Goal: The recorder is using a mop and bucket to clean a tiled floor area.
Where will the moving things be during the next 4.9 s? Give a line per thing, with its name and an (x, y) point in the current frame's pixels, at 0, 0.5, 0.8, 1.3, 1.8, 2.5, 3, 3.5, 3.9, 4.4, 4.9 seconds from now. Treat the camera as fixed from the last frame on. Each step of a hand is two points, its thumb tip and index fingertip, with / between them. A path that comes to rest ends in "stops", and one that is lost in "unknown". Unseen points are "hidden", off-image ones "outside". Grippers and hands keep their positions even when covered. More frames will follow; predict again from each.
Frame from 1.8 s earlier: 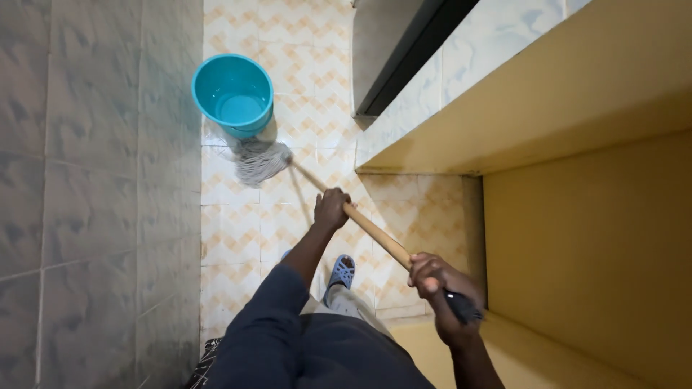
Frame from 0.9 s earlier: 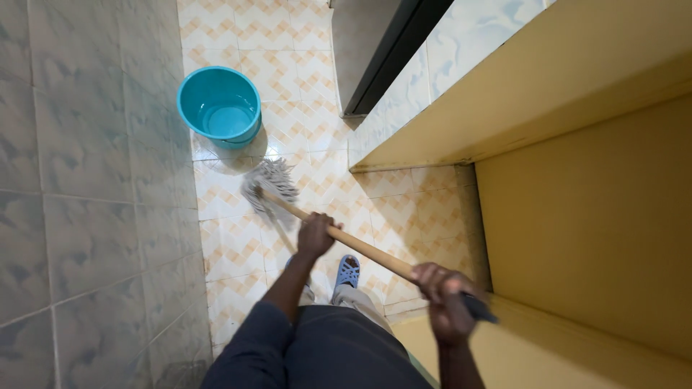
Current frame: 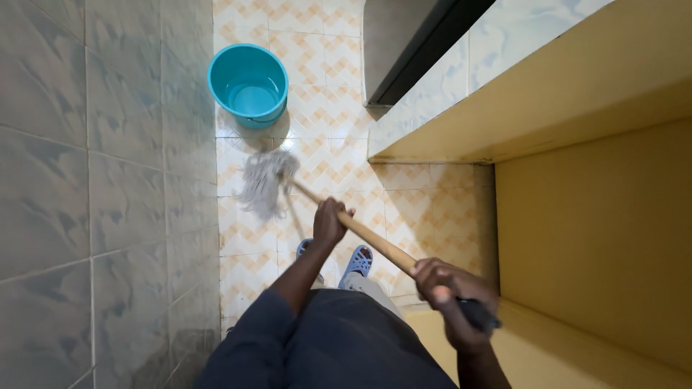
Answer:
string mop with wooden handle: (344, 218) (365, 213) (338, 224) (303, 213) (374, 250) (441, 259) (399, 189) (404, 224) (418, 181) (441, 223) (335, 182)
left hand: (354, 211)/(342, 213) (382, 212)/(365, 211) (352, 218)/(340, 223) (316, 209)/(302, 209) (371, 245)/(361, 248) (431, 263)/(414, 258) (391, 195)/(382, 188) (391, 228)/(380, 227) (404, 187)/(399, 180) (430, 235)/(417, 226) (339, 187)/(327, 183)
right hand: (433, 288)/(438, 306) (441, 285)/(440, 305) (455, 291)/(448, 306) (378, 264)/(384, 281) (498, 284)/(500, 316) (589, 350)/(571, 376) (448, 260)/(449, 276) (526, 288)/(519, 313) (461, 254)/(466, 270) (547, 315)/(530, 334) (413, 236)/(411, 254)

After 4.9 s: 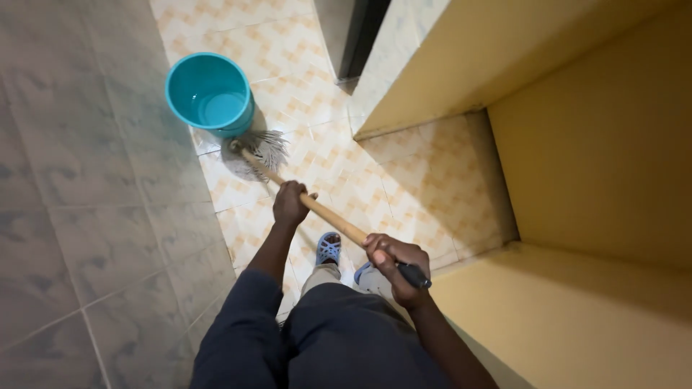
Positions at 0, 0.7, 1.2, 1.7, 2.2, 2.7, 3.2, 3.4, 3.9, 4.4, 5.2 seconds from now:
string mop with wooden handle: (305, 200) (421, 242) (459, 250) (473, 252) (550, 209) (579, 215) (589, 267) (558, 260) (497, 267) (528, 234) (564, 247)
left hand: (318, 197)/(306, 195) (416, 241)/(406, 238) (448, 255)/(434, 246) (453, 251)/(438, 249) (516, 215)/(515, 200) (537, 232)/(552, 210) (566, 280)/(550, 267) (537, 272)/(519, 262) (485, 269)/(467, 267) (510, 235)/(497, 231) (539, 256)/(546, 243)
right hand: (382, 253)/(385, 270) (568, 311)/(560, 343) (564, 336)/(555, 365) (638, 341)/(617, 363) (605, 278)/(602, 291) (608, 269)/(608, 279) (680, 341)/(665, 357) (678, 356)/(655, 377) (649, 337)/(633, 366) (585, 302)/(581, 305) (586, 279)/(579, 290)

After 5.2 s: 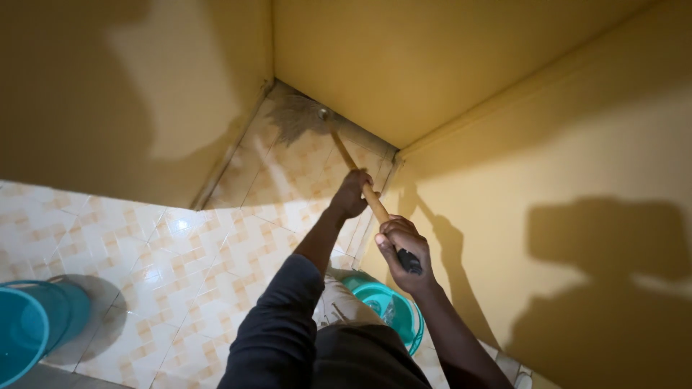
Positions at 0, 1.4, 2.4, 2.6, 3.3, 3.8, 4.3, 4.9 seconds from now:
string mop with wooden handle: (368, 191) (348, 260) (281, 378) outside outside outside (245, 358) outside
left hand: (376, 194)/(370, 181) (359, 234)/(348, 242) (313, 329)/(304, 341) (242, 371)/(241, 386) outside (239, 344)/(239, 356) (274, 309)/(261, 319) (256, 387)/outside
right hand: (379, 235)/(385, 246) (435, 295)/(446, 317) outside outside outside outside outside outside

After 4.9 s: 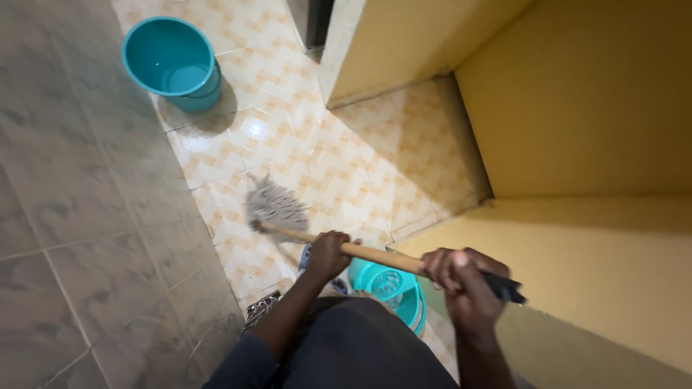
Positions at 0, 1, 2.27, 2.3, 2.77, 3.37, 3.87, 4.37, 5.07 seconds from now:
string mop with wooden handle: (348, 249) (493, 246) outside outside outside outside outside outside outside
left hand: (360, 241)/(345, 249) (462, 236)/(450, 230) (427, 341)/(422, 334) (439, 355)/(434, 347) outside outside outside outside outside
right hand: (463, 254)/(454, 286) (505, 305)/(504, 319) outside outside outside outside outside outside outside

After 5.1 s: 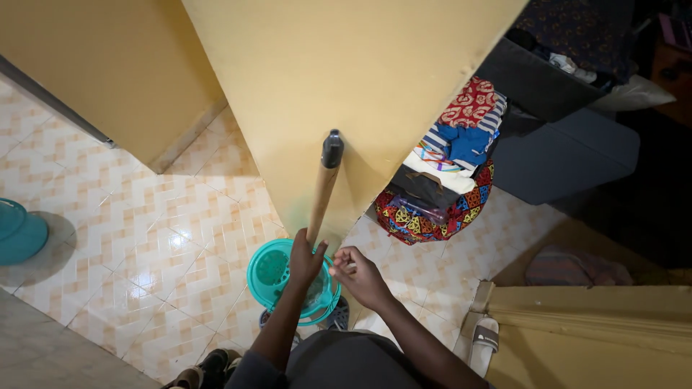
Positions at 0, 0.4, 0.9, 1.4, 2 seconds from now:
string mop with wooden handle: (315, 227) (307, 215) (305, 209) (304, 211) (289, 253)
left hand: (326, 240)/(311, 232) (324, 234)/(304, 214) (318, 219)/(311, 215) (318, 230)/(303, 209) (276, 286)/(241, 254)
right hand: (331, 270)/(338, 258) (328, 267)/(333, 262) (304, 263)/(310, 264) (301, 263)/(307, 265) (265, 301)/(273, 301)

